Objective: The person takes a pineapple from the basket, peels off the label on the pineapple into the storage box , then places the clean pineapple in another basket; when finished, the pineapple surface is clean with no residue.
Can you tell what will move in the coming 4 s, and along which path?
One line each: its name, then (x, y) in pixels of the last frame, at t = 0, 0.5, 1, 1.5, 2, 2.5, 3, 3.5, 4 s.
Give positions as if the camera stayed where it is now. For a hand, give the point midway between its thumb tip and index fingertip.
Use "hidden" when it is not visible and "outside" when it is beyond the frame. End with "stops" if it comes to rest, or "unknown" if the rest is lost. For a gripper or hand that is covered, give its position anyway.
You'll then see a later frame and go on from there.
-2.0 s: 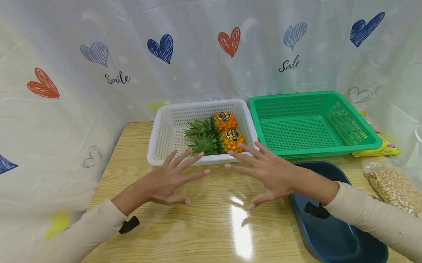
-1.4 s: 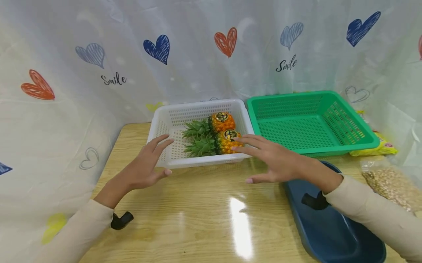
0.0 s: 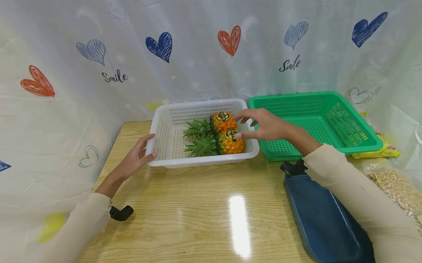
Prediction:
right hand: (232, 128) (224, 118) (221, 112) (219, 111) (214, 118) (215, 120) (216, 121) (216, 120) (218, 114)

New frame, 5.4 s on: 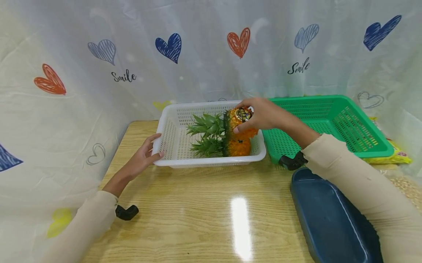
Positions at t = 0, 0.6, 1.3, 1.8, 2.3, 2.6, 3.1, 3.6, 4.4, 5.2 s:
small orange pineapple: (232, 123) (237, 143) (238, 182) (239, 194) stops
round black and yellow label: (244, 114) (249, 133) (254, 172) (252, 184) stops
right hand: (232, 120) (239, 139) (241, 176) (240, 190) (238, 190) (240, 188) (242, 188) (241, 188) (242, 189) (240, 181)

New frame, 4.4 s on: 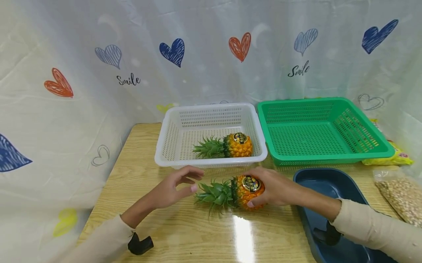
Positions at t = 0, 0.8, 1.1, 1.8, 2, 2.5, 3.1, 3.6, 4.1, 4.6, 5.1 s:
round black and yellow label: (251, 183) (251, 183) (251, 183) (248, 184) (249, 183) (250, 183) (251, 185) (251, 180) (258, 179) (270, 182) (286, 182)
left hand: (199, 180) (227, 183) (229, 186) (228, 189) stops
right hand: (244, 189) (242, 182) (243, 180) (242, 182) (243, 182) (245, 180) (249, 184) (250, 182) (255, 182) (267, 182) (282, 180)

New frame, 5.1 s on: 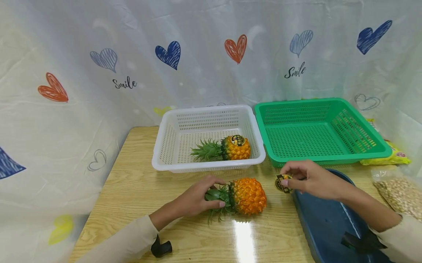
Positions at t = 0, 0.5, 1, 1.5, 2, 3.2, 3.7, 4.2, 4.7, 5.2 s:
round black and yellow label: (284, 183) (295, 185) (306, 187) (307, 188) (304, 190) (304, 194) stops
right hand: (281, 181) (292, 183) (303, 183) (303, 186) (302, 190) (305, 188) (305, 183) (299, 182) (284, 182) (270, 180)

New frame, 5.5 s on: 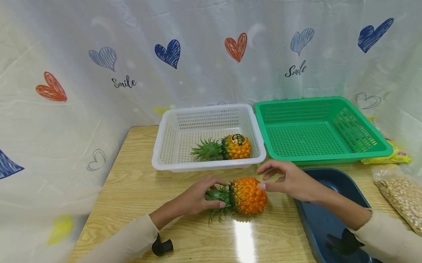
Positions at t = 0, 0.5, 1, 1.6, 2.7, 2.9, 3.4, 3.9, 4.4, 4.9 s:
small orange pineapple: (239, 197) (238, 196) (238, 195) (239, 196) (248, 194) (252, 193) (262, 184) (271, 173) (281, 157) (289, 145)
left hand: (225, 194) (225, 194) (225, 194) (225, 194) (219, 186) (216, 182) (204, 170) (195, 161) (191, 160) (190, 162)
right hand: (257, 180) (239, 183) (236, 191) (236, 195) (249, 193) (253, 191) (265, 182) (273, 171) (283, 154) (291, 143)

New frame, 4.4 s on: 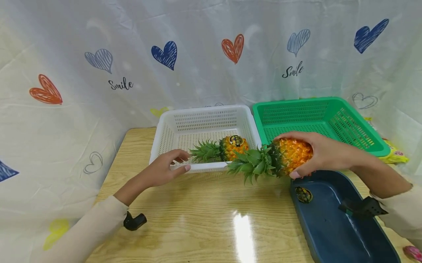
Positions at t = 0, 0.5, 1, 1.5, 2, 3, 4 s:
small orange pineapple: (279, 159) (287, 146) (293, 133) (294, 128) (295, 123) (308, 118) (305, 120)
left hand: (189, 162) (188, 164) (189, 170) stops
right hand: (281, 155) (289, 144) (293, 132) (295, 126) (295, 120) (310, 113) (305, 115)

